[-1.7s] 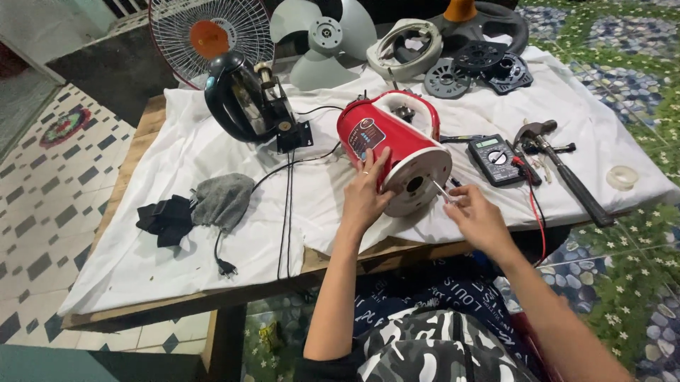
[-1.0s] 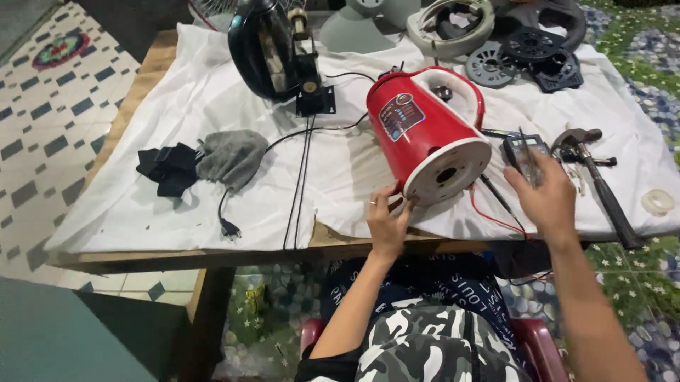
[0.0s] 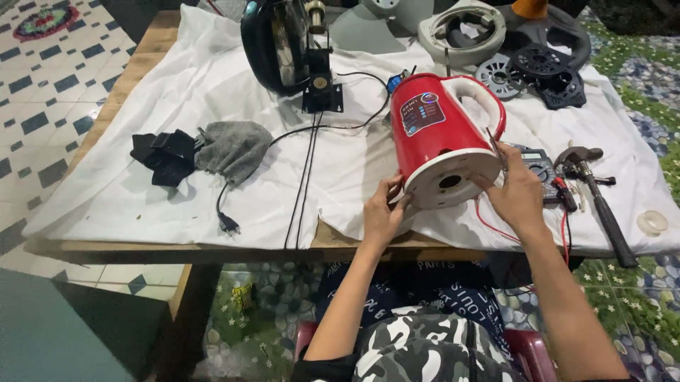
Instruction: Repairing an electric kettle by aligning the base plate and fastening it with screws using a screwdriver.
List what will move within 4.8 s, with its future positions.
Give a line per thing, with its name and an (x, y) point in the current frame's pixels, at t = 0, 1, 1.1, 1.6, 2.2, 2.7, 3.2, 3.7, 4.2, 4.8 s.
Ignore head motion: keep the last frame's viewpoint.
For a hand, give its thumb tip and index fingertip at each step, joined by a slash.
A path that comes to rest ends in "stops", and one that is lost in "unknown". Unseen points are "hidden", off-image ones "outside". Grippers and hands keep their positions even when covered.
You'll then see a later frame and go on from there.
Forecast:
red electric kettle: (442, 138) (447, 137) (448, 140) (447, 141) (451, 145) (453, 139) stops
small metal screwdriver: (499, 153) (495, 153) (496, 156) (495, 157) (504, 192) (501, 216) (486, 202) (488, 201) (486, 197) (492, 201)
left hand: (412, 192)/(403, 172) (470, 171)/(435, 132) (465, 171)/(441, 129) (462, 168)/(444, 130) (461, 175)/(453, 130) (461, 170)/(453, 127) (464, 170)/(453, 127) (467, 168)/(453, 127) (462, 168)/(453, 127) (468, 167)/(452, 127)
right hand: (475, 177)/(497, 146) (480, 183)/(490, 150) (478, 182)/(491, 150) (478, 180)/(488, 149) (484, 189)/(516, 160) (500, 234)/(504, 210) (493, 225)/(492, 209) (497, 225)/(492, 206) (496, 214)/(490, 202) (494, 222)/(506, 211)

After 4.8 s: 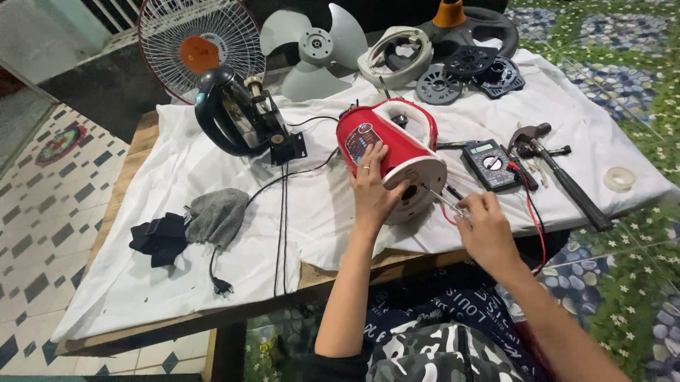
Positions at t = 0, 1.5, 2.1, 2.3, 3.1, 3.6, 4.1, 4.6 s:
small metal screwdriver: (447, 204) (444, 206) (430, 222) stops
right hand: (455, 222)/(463, 209) (445, 220)/(449, 209) (433, 236)/(430, 222) (433, 236)/(430, 224) (436, 234)/(431, 222) (440, 230)/(435, 221) (435, 227)/(432, 222) (434, 235)/(441, 230)

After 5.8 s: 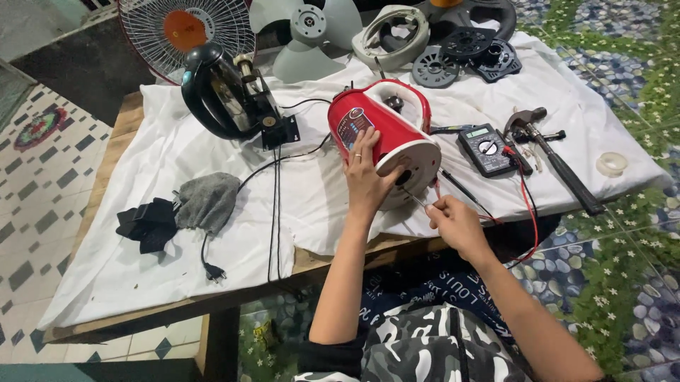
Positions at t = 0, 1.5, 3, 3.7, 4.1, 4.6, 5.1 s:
left hand: (404, 167)/(380, 133) (408, 164)/(380, 133) (410, 166)/(387, 131) (415, 162)/(400, 132) (415, 159)/(402, 134) (412, 155)/(401, 134) (411, 154)/(401, 134)
right hand: (429, 208)/(432, 213) (424, 212)/(424, 211) (416, 223)/(419, 213) (441, 227)/(431, 214) (438, 228)/(429, 213) (431, 224)/(426, 214) (427, 218)/(428, 219)

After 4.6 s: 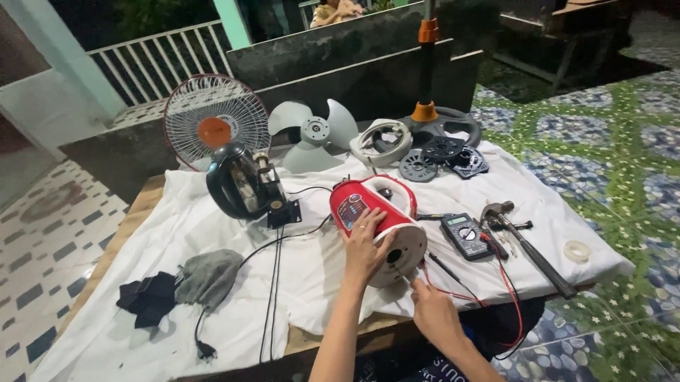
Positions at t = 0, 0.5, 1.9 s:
small metal screwdriver: (410, 283) (410, 283) (442, 243)
left hand: (395, 231)/(386, 214) (394, 231)/(386, 214) (360, 237)/(360, 221)
right hand: (417, 298)/(412, 289) (412, 291)/(413, 292) (426, 251)/(436, 243)

